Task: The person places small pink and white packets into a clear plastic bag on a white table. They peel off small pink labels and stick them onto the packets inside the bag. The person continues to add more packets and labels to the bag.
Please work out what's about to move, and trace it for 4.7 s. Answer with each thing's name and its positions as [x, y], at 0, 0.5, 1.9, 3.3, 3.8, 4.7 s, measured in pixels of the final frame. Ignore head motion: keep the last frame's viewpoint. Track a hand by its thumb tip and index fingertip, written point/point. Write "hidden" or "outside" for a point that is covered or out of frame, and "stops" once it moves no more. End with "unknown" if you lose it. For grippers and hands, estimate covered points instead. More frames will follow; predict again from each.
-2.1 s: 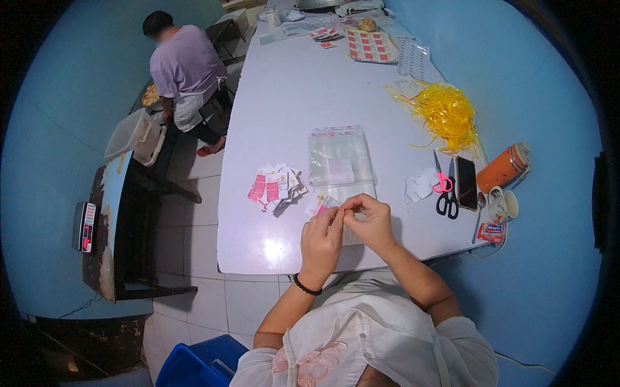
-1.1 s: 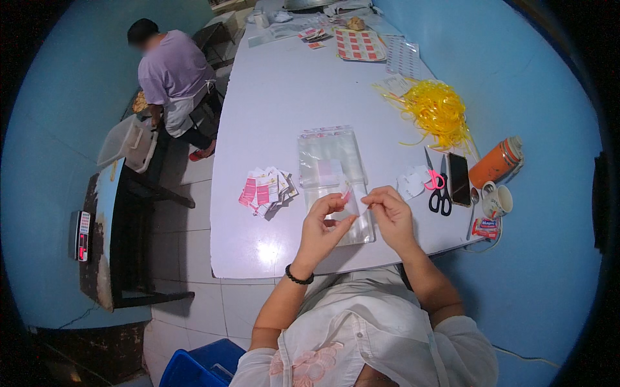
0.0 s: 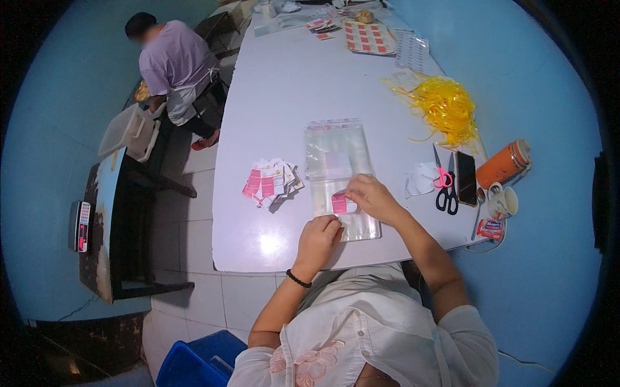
pink and white label: [344, 202] [344, 203] [339, 165] stops
pink and white label: hidden hidden [264, 182] [315, 190] [316, 196] [329, 181]
clear plastic bag: [346, 209] [346, 209] [335, 153] stops
left hand: [341, 231]/[339, 225] [342, 228]/[338, 217] [282, 192]/[278, 189] [332, 218]/[334, 206] [335, 220]/[343, 206] [335, 210]/[333, 204]
right hand: [348, 195]/[352, 191] [352, 211]/[352, 189] [356, 176]/[359, 155] [340, 210]/[340, 191] [342, 207]/[344, 199] [353, 205]/[349, 199]

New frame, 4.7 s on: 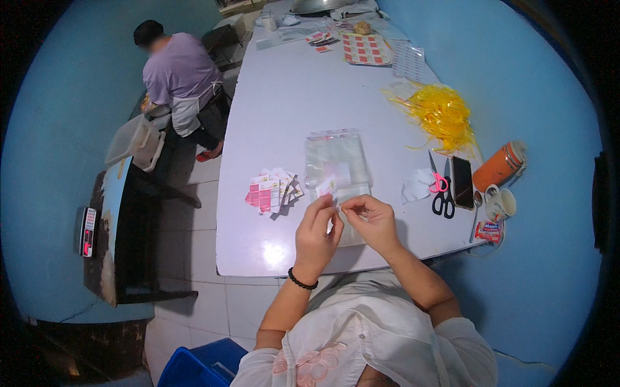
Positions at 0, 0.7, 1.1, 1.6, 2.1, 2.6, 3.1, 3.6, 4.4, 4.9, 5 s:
pink and white label: [326, 188] [343, 204] [342, 210] [341, 205] [341, 205] [341, 205] [341, 205] [337, 172] stops
pink and white label: hidden hidden hidden hidden [261, 192] [264, 194] [265, 204] [285, 200] [322, 194] stops
clear plastic bag: [342, 216] [342, 216] [342, 216] [342, 216] [342, 216] [342, 216] [344, 217] [335, 161] stops
left hand: [333, 215]/[331, 209] [335, 228]/[338, 220] [338, 237]/[337, 229] [343, 227]/[338, 218] [282, 208]/[278, 198] [280, 207]/[277, 204] [248, 208]/[247, 207] [274, 210]/[266, 197] [335, 223]/[337, 209] stops
right hand: [350, 210]/[346, 205] [351, 206]/[352, 201] [348, 206]/[353, 202] [380, 257]/[376, 239] [431, 373]/[411, 384] [367, 304]/[353, 289] [371, 227]/[366, 208] [378, 161]/[366, 158] [342, 215]/[341, 197] [344, 212]/[344, 200] [343, 211]/[344, 201]

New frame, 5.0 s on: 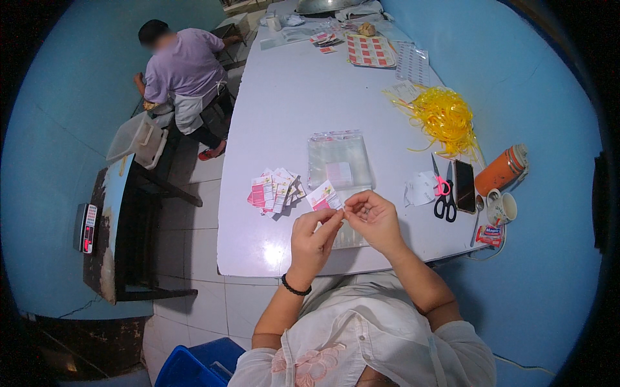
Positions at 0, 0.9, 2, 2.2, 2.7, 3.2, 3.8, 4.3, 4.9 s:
pink and white label: [324, 197] [325, 191] [344, 210] [343, 212] [344, 209] [338, 175] stops
pink and white label: hidden hidden hidden hidden hidden hidden [268, 191] [299, 206] [319, 199]
clear plastic bag: [344, 220] [344, 220] [344, 220] [344, 220] [344, 220] [337, 163] stops
left hand: [337, 227]/[342, 213] [338, 218]/[340, 207] [343, 239]/[343, 231] [342, 238]/[340, 230] [346, 229]/[336, 217] [274, 203]/[269, 191] [275, 202]/[274, 199] [311, 219]/[312, 208] [330, 227]/[333, 216]
right hand: [345, 213]/[346, 203] [346, 209]/[345, 202] [352, 203]/[357, 204] [351, 207]/[358, 205] [369, 233]/[367, 211] [373, 195]/[368, 196] [351, 186]/[356, 163] [332, 216]/[329, 197] [339, 219]/[339, 202]

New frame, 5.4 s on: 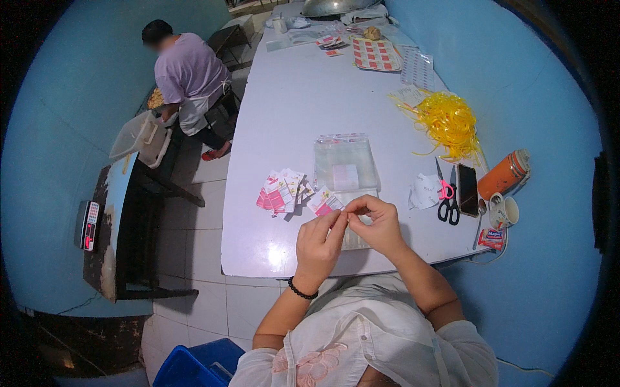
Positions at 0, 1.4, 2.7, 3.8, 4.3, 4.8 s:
pink and white label: [325, 202] [337, 199] [349, 211] [346, 177] stops
pink and white label: hidden hidden hidden [278, 192] [277, 188] [330, 196]
clear plastic bag: [350, 221] [350, 221] [351, 221] [344, 164] stops
left hand: [340, 227]/[345, 213] [333, 221]/[334, 214] [338, 219]/[333, 209] [288, 203]/[285, 201] [286, 196]/[283, 192] [341, 222]/[340, 210]
right hand: [348, 215]/[347, 210] [371, 205]/[372, 201] [375, 225]/[372, 213] [352, 210]/[352, 189] [351, 211]/[348, 196] [345, 216]/[346, 198]

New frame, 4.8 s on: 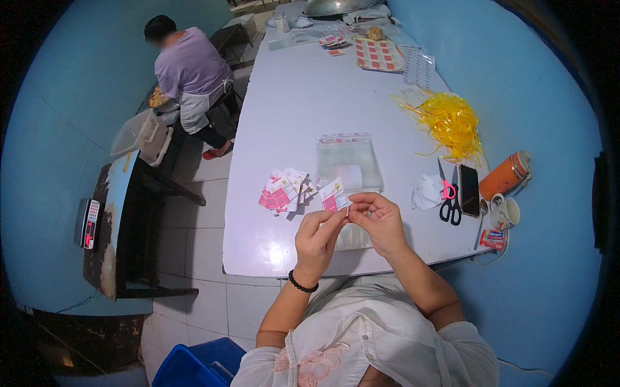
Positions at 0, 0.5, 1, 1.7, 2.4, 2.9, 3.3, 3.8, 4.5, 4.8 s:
pink and white label: [333, 195] [331, 191] [336, 198] [345, 187] [317, 194] [352, 212] [352, 211] [352, 210] [348, 176] [348, 176]
pink and white label: hidden hidden hidden hidden hidden hidden hidden hidden [295, 190] [329, 199]
clear plastic bag: [352, 221] [352, 221] [352, 221] [352, 221] [352, 221] [352, 221] [352, 221] [353, 220] [347, 163] [347, 163]
left hand: [344, 222]/[344, 209] [343, 224]/[348, 209] [350, 224]/[357, 209] [351, 215]/[353, 207] [321, 218]/[320, 211] [349, 241]/[347, 234] [352, 236]/[349, 228] [341, 218]/[337, 209] [303, 201]/[302, 194] [339, 220]/[336, 208]
right hand: [348, 215]/[349, 197] [354, 213]/[355, 201] [359, 210]/[358, 206] [359, 210]/[358, 205] [387, 202]/[387, 195] [358, 204]/[360, 202] [362, 220]/[362, 199] [376, 223]/[374, 213] [352, 201]/[351, 182] [343, 214]/[344, 198]

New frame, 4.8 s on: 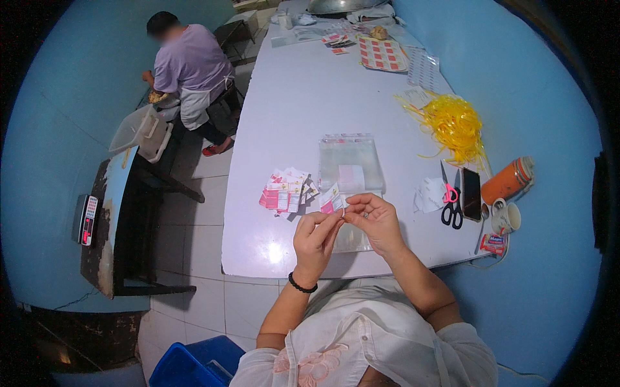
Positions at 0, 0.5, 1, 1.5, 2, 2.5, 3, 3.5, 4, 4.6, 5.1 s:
pink and white label: [331, 200] [327, 197] [331, 200] [329, 208] [342, 202] [351, 214] stops
pink and white label: hidden hidden hidden hidden hidden hidden hidden hidden [276, 198] [282, 193] [291, 193]
clear plastic bag: [354, 223] [354, 223] [354, 223] [354, 223] [354, 223] [354, 223] [354, 223] [354, 223] [354, 223] [354, 221] [349, 163]
white backing paper: hidden hidden hidden [364, 205] hidden hidden hidden [401, 220] [429, 195] stops
left hand: [341, 223]/[339, 211] [342, 224]/[344, 214] [350, 222]/[353, 211] [323, 209]/[321, 206] [340, 223]/[342, 214] [347, 237]/[347, 230] [350, 238]/[347, 229] [352, 231]/[344, 223] [288, 213]/[283, 199] [289, 206]/[287, 203] [289, 207]/[287, 200]
right hand: [345, 216]/[347, 200] [350, 216]/[351, 203] [355, 212]/[355, 206] [387, 207]/[384, 202] [379, 206]/[380, 201] [362, 203]/[364, 203] [366, 216]/[367, 195] [398, 238]/[396, 228] [423, 201]/[426, 189] [376, 227]/[374, 213] [390, 166]/[382, 161]

